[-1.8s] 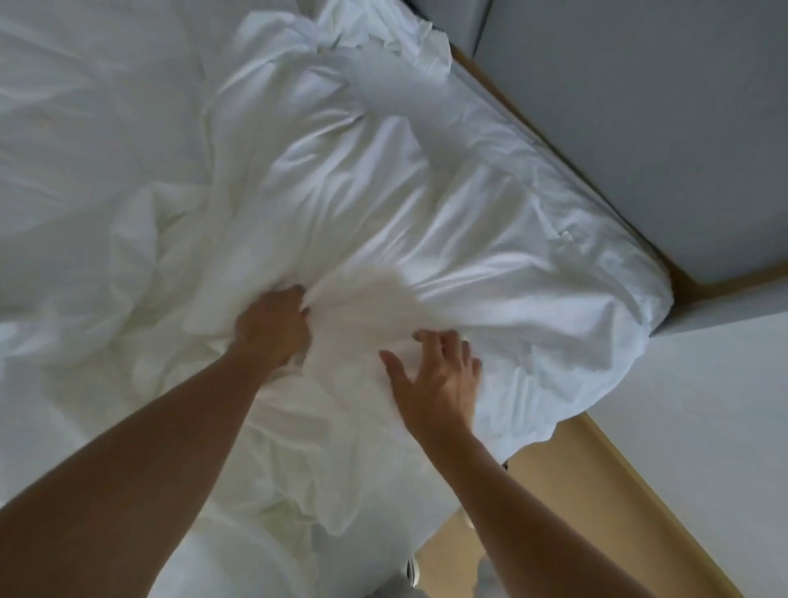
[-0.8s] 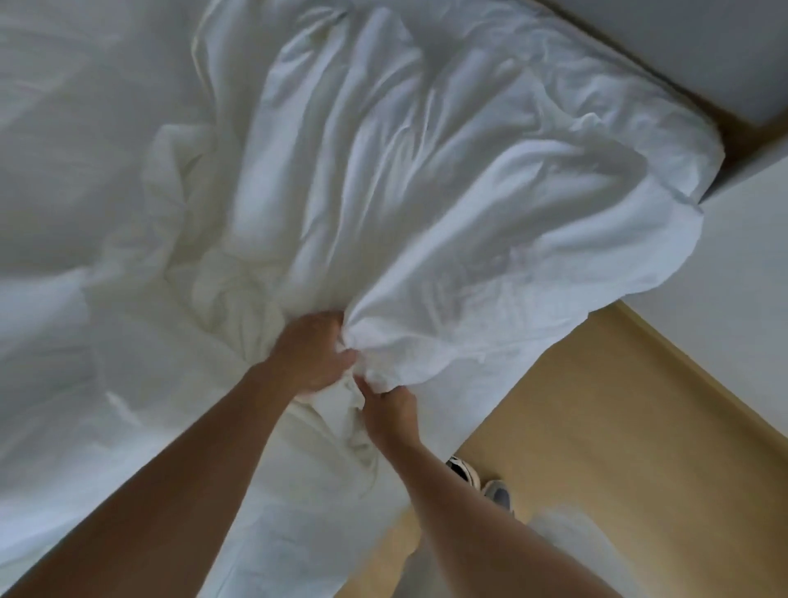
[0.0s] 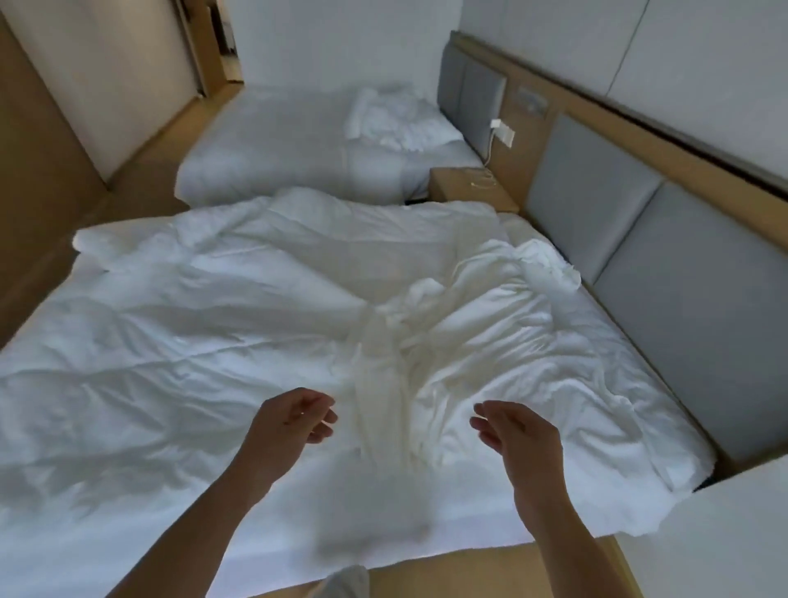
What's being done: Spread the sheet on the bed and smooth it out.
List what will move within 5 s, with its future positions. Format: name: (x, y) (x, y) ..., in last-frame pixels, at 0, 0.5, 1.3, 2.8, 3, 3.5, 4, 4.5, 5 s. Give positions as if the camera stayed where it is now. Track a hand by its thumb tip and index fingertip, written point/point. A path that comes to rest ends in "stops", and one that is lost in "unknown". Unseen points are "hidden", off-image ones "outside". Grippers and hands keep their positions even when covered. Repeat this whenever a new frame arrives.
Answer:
left hand: (324, 406)/(332, 410) outside outside outside outside (5, 69)/(7, 70) (134, 68)/(138, 71) (219, 74)/(223, 78) (315, 78)/(315, 81)
right hand: (483, 413)/(477, 412) outside outside outside outside (40, 82)/(39, 82) (142, 78)/(139, 77) (219, 88)/(215, 86) (306, 90)/(306, 89)

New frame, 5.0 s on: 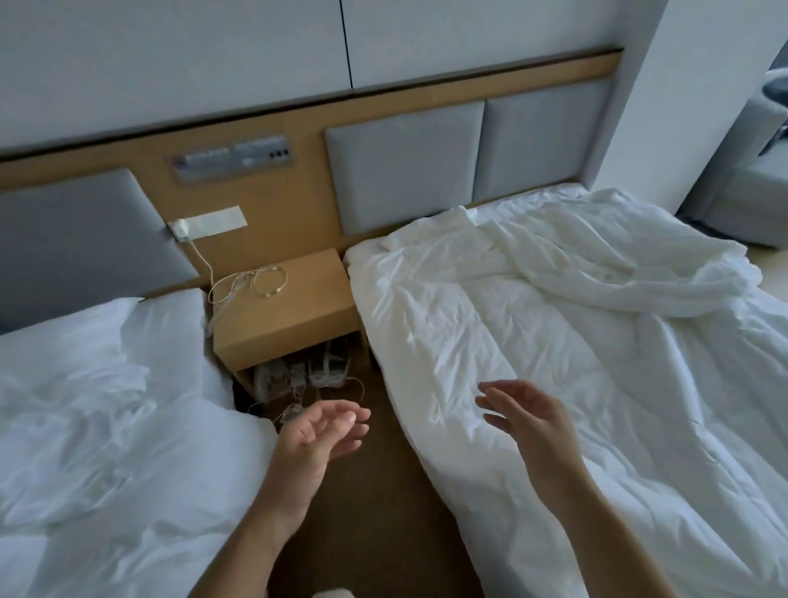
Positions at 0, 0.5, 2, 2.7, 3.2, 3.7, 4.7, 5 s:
white sheet: (603, 253) (603, 253) (535, 234) (521, 221) (514, 217) (504, 225) (501, 238) (488, 228)
left hand: (352, 415)/(364, 412) (350, 256)/(354, 258) (466, 228)/(454, 223) (469, 216)/(467, 203) (440, 229)/(434, 221) (432, 243)/(433, 246) (416, 251)/(419, 251) (394, 217)/(395, 219)
right hand: (488, 391)/(483, 389) (446, 259)/(442, 257) (504, 222)/(502, 221) (473, 199)/(471, 201) (475, 204)/(468, 205) (435, 221)/(437, 225) (457, 256)/(458, 270) (451, 265)/(447, 269)

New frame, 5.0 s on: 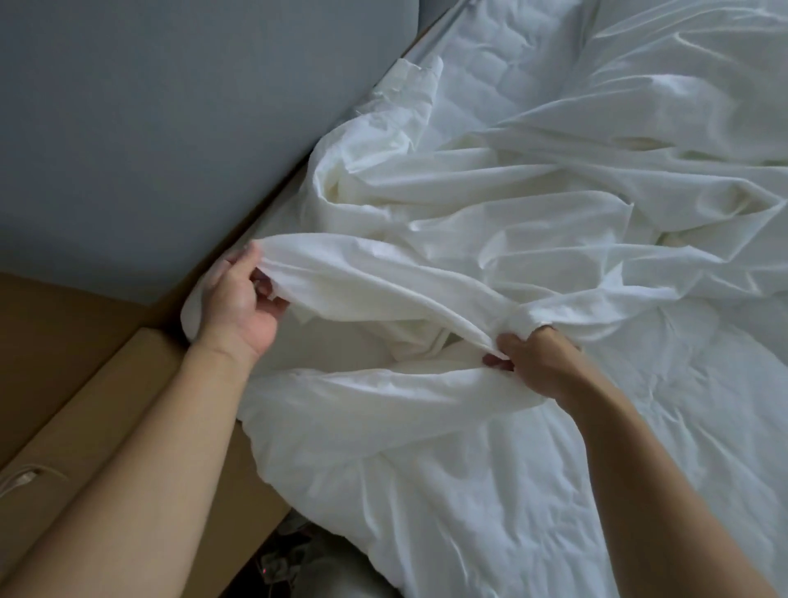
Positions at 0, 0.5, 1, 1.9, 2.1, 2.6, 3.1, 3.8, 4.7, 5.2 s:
white sheet: (579, 191) (527, 174) outside hidden hidden hidden outside outside outside outside
left hand: (260, 244)/(268, 245) (408, 365)/(401, 336) (316, 237)/(343, 260) outside outside outside unknown
right hand: (502, 342)/(497, 362) (374, 242)/(442, 264) (328, 217)/(379, 284) outside (361, 204)/(379, 263) (423, 228)/(420, 226) (479, 251)/(475, 257) (499, 277)/(503, 292) (519, 307)/(505, 316) (574, 320)/(551, 306)

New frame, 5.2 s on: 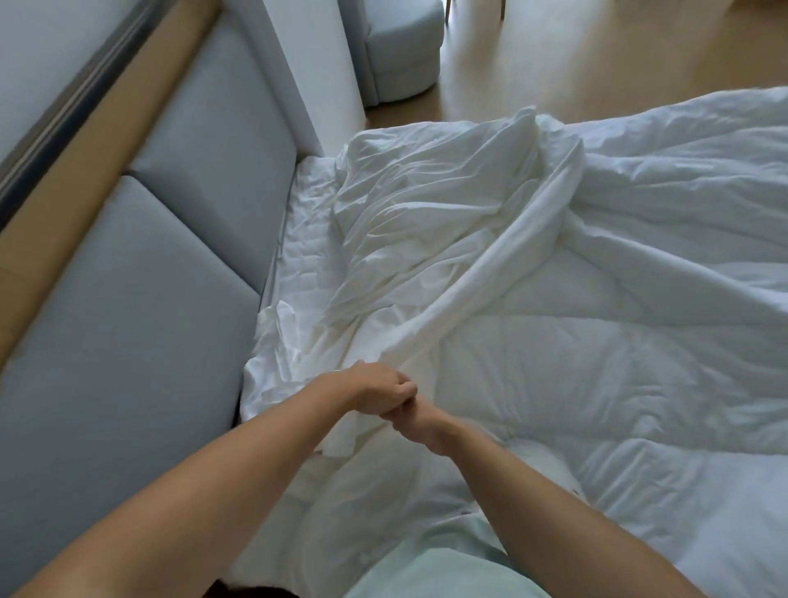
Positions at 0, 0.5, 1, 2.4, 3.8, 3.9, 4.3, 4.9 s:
white sheet: (437, 253) (433, 265) (432, 279) (433, 260) (379, 316) (378, 319) (368, 336) (364, 337)
left hand: (410, 385)/(405, 404) (331, 415)/(329, 411) (345, 424)/(327, 421) (353, 393)/(350, 362) (351, 356)/(363, 363) (354, 393)/(363, 388) (329, 355)/(322, 359) (340, 339)/(351, 333)
right hand: (379, 404)/(374, 402) (375, 431)/(371, 428) (344, 422)/(365, 440) (360, 366)/(369, 374) (367, 364)/(352, 358) (364, 359)/(354, 354) (366, 375)/(351, 374) (367, 341)/(348, 350)

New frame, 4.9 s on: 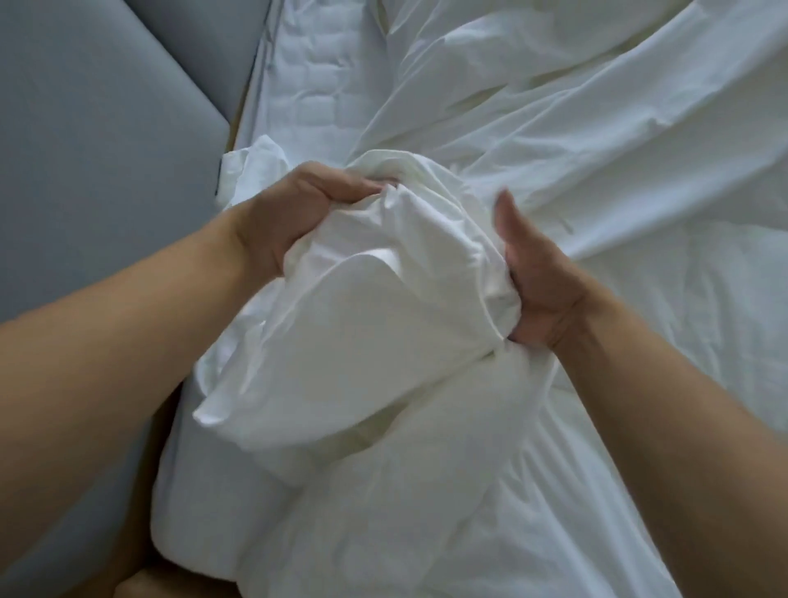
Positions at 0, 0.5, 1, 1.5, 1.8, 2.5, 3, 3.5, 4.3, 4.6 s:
white sheet: (456, 210) (498, 215) (512, 216) (483, 228) (463, 238) (465, 236) (479, 242) (479, 214) (487, 220) (490, 223)
left hand: (388, 207)/(416, 195) (421, 269)/(436, 276) (477, 231)/(477, 263) (486, 194)/(503, 228) (449, 236)/(470, 252) (450, 244)/(466, 259) (430, 273)/(427, 272) (474, 184)/(496, 203) unknown
right hand: (472, 218)/(404, 238) (465, 194)/(441, 214) (482, 240)/(446, 231) (488, 259)/(444, 233) (497, 231)/(444, 226) (480, 227)/(453, 230) unknown

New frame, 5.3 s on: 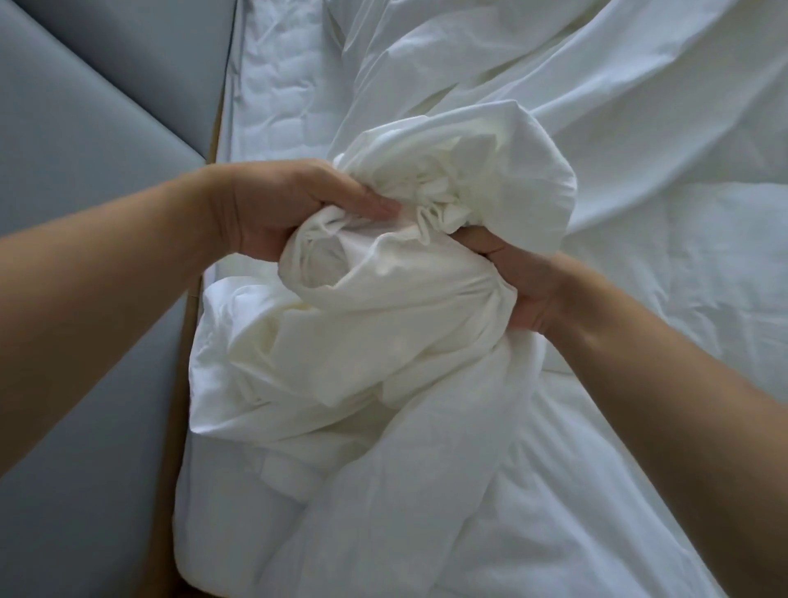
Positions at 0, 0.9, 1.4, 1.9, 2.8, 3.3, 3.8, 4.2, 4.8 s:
white sheet: (431, 234) (427, 234) (440, 239) (427, 243) hidden hidden (415, 241) (422, 237) (397, 184)
left hand: (395, 223)/(419, 232) (365, 258)/(405, 254) (401, 271)/(420, 295) (392, 240)/(430, 250) unknown
right hand: (433, 238)/(412, 237) (462, 255)/(420, 259) (452, 241)/(415, 241) (429, 247)/(403, 237) unknown

